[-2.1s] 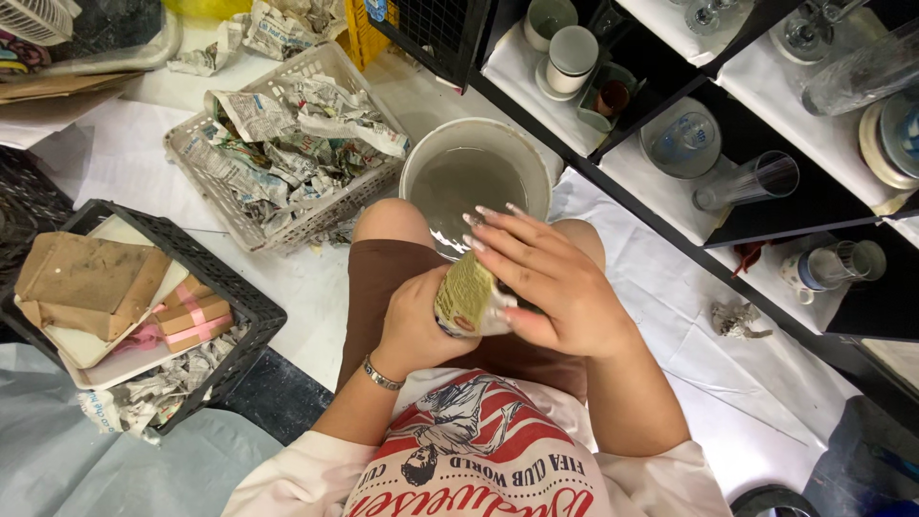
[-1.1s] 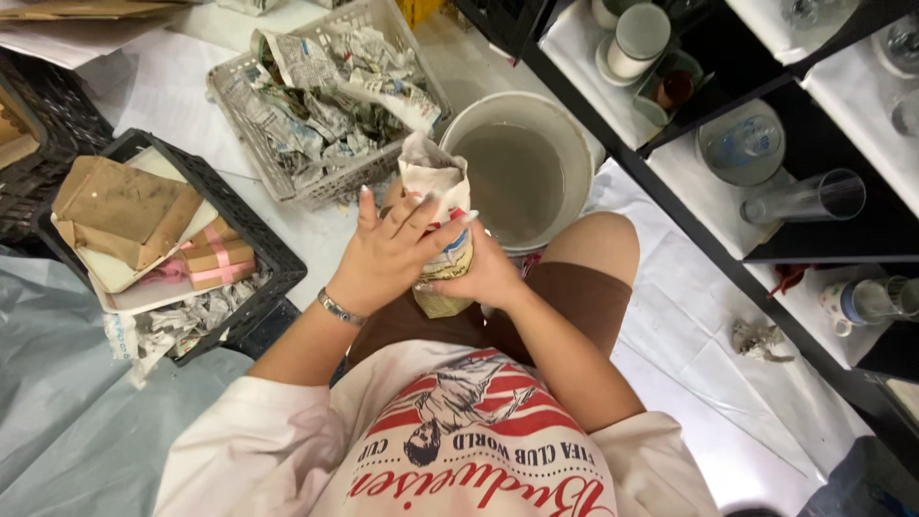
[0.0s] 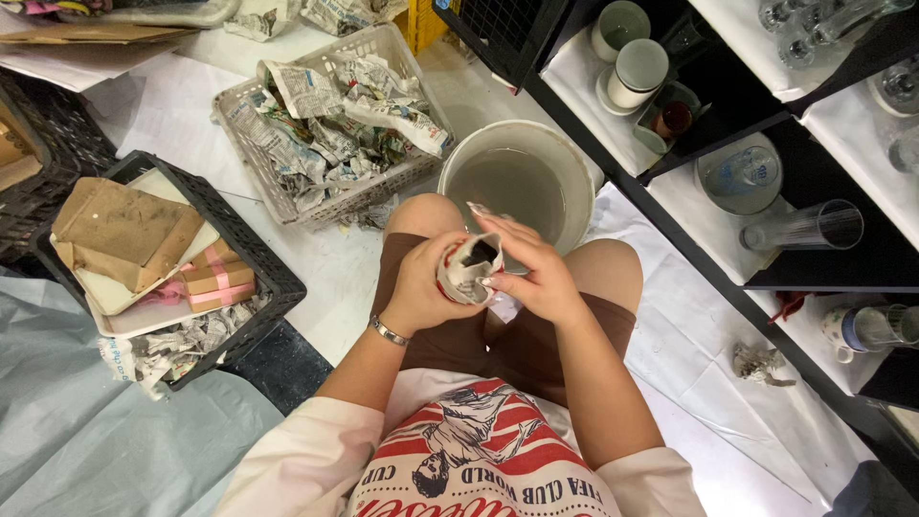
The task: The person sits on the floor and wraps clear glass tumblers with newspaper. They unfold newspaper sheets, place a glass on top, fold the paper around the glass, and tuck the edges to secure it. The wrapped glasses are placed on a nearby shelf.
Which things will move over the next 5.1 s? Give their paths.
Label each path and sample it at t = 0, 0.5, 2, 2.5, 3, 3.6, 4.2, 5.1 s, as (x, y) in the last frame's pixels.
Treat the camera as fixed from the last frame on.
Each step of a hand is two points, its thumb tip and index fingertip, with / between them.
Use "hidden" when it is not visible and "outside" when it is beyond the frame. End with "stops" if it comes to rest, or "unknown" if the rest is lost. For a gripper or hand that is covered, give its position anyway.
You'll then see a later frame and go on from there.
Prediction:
newspaper-wrapped glass tumbler: (468, 270) (456, 273) (467, 285) (450, 269) (445, 283) (447, 267) (461, 263) (520, 298)
left hand: (487, 301)/(469, 241) (482, 295)/(458, 237) (491, 295)/(473, 254) (481, 286)/(462, 235) (481, 291)/(470, 251) (474, 263)/(462, 227) (441, 282)/(415, 194) (519, 331)/(492, 262)
right hand: (489, 285)/(484, 224) (467, 270)/(443, 242) (458, 275)/(449, 272) (443, 289)/(423, 247) (439, 284)/(422, 271) (418, 271)/(419, 204) (491, 264)/(489, 238) (522, 269)/(490, 251)

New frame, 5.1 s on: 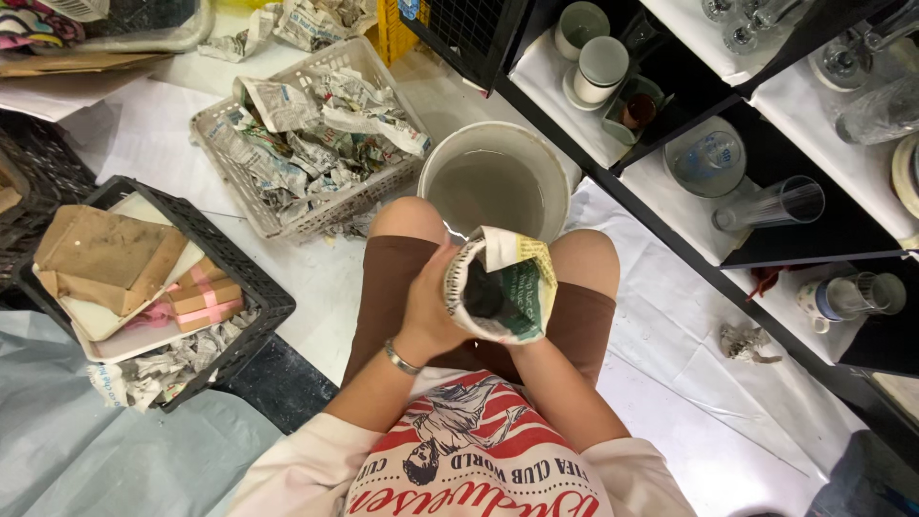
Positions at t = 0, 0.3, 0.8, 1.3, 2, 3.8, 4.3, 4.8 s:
newspaper-wrapped glass tumbler: (497, 287) (453, 258) (456, 271) (451, 269) (458, 268) hidden hidden outside
left hand: (498, 319)/(466, 252) (455, 288)/(427, 235) (454, 292)/(431, 239) (452, 294)/(438, 245) (458, 291)/(438, 242) (458, 255)/(446, 215) (453, 238)/(446, 221) (452, 231)/(445, 215)
right hand: (497, 259)/(465, 244) (501, 231)/(486, 214) (475, 244)/(457, 222) (473, 236)/(473, 234) (492, 259)/(497, 233) unknown

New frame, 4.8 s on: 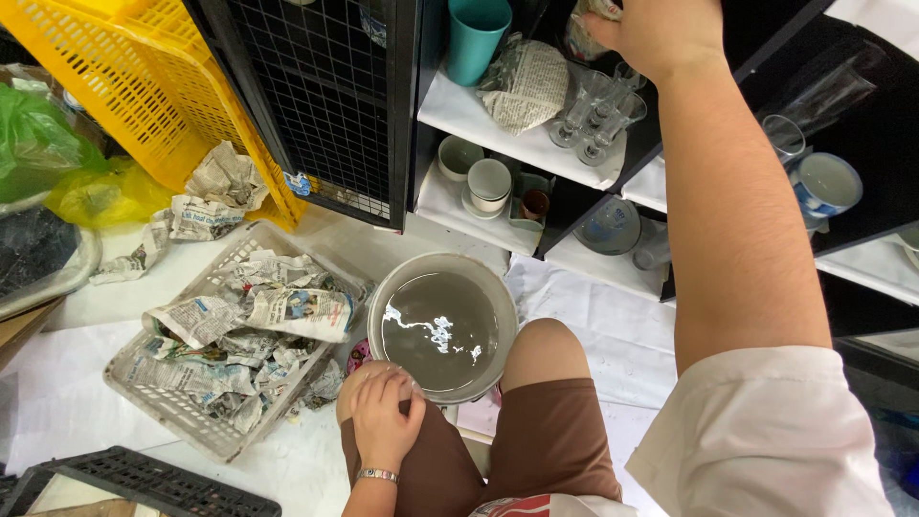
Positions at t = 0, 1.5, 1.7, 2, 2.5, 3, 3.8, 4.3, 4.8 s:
crumpled newspaper piece with pale blue edge: hidden hidden hidden hidden hidden (229, 385) (230, 382) (247, 413) (400, 393)
left hand: (416, 391)/(403, 377) (414, 398)/(405, 384) (412, 397)/(403, 384) (413, 400)/(407, 393) (328, 396)/(320, 386) (274, 392)/(263, 384) (263, 384)/(247, 374) (271, 450)/(258, 429) (460, 476)/(463, 453)

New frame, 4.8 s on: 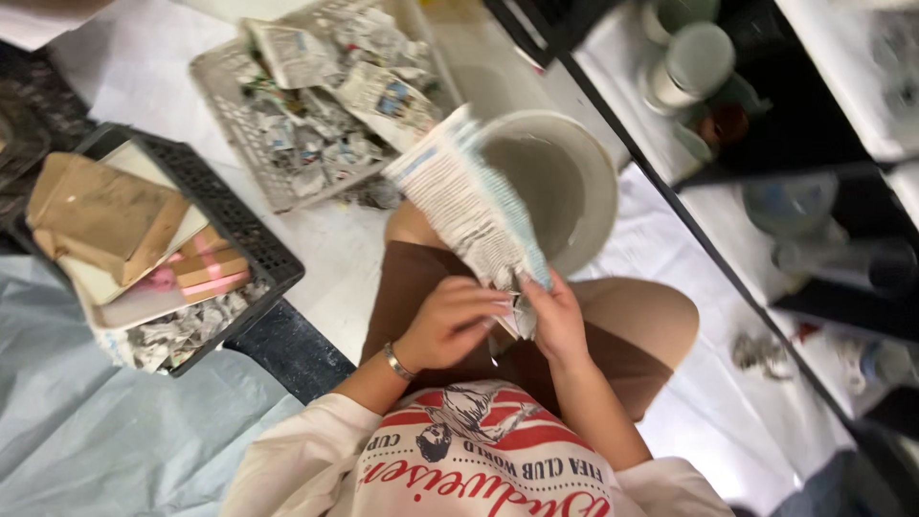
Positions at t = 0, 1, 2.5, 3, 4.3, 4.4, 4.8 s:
gray plastic basket of crumpled newspaper: (323, 101) (323, 101) (329, 151) (318, 148) stops
crumpled newspaper piece with pale blue edge: (471, 215) (479, 301) (480, 240) (390, 220) hidden hidden hidden
left hand: (484, 319)/(500, 302) (486, 341)/(478, 337) (391, 248)/(376, 234) (390, 205)/(400, 205) (344, 200)/(323, 190) (326, 203)/(307, 198) (301, 196)/(307, 203)
right hand: (524, 283)/(520, 259) (479, 341)/(493, 280) (497, 253)/(505, 213) (409, 245)/(403, 211) (422, 221)/(412, 209) (422, 220)/(412, 208) (378, 237)/(368, 195)

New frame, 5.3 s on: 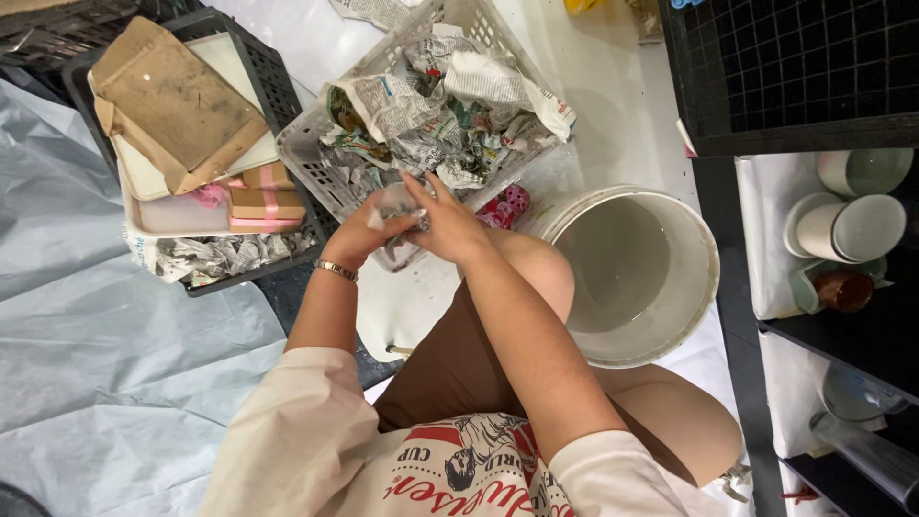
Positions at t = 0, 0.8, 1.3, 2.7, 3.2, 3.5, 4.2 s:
newspaper sheet with photo and blue patch: (395, 213) (394, 194) (426, 222) (576, 440) (569, 413) (555, 388) (563, 399)
left hand: (412, 212)/(401, 184) (381, 197)/(386, 189) (384, 224)/(400, 220) (550, 514)/(596, 407) (547, 427)/(562, 388) (552, 424)/(571, 365) (487, 349)/(520, 292)
right hand: (409, 237)/(406, 172) (416, 209)/(421, 211) (487, 235)/(487, 232) (603, 419)/(592, 396) (522, 456)/(593, 388) (497, 445)/(575, 389) (659, 430)/(675, 408)

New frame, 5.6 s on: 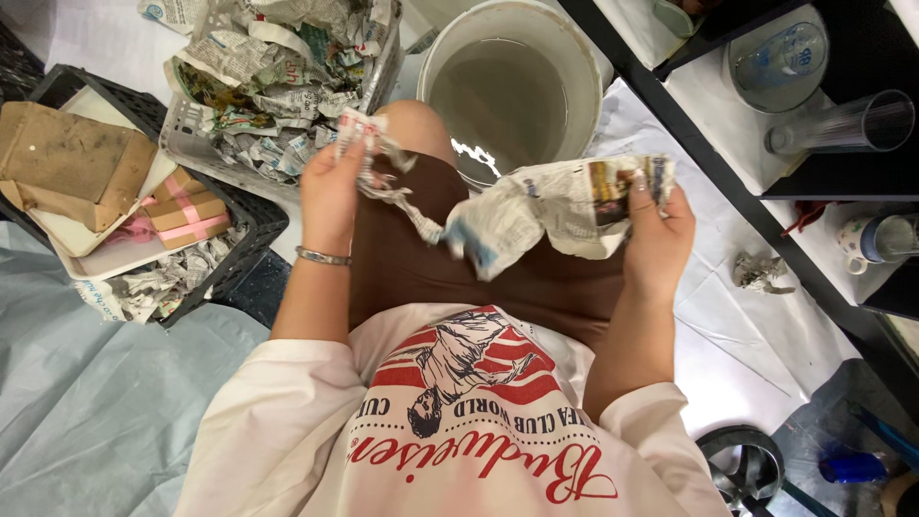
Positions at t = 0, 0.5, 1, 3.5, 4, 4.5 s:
newspaper sheet with photo and blue patch: (557, 213) (624, 204) (608, 189) (424, 169) (425, 177) (424, 156)
torn newspaper strip with red print: (376, 161) (280, 120) (344, 68) hidden hidden hidden
left hand: (356, 143)/(371, 143) (268, 114)/(276, 127) (350, 82)/(311, 54) (412, 190)/(418, 166) (416, 197)/(422, 171) (410, 185)/(418, 162)
right hand: (638, 183)/(631, 178) (720, 199)/(721, 184) (702, 212)/(701, 200) unknown

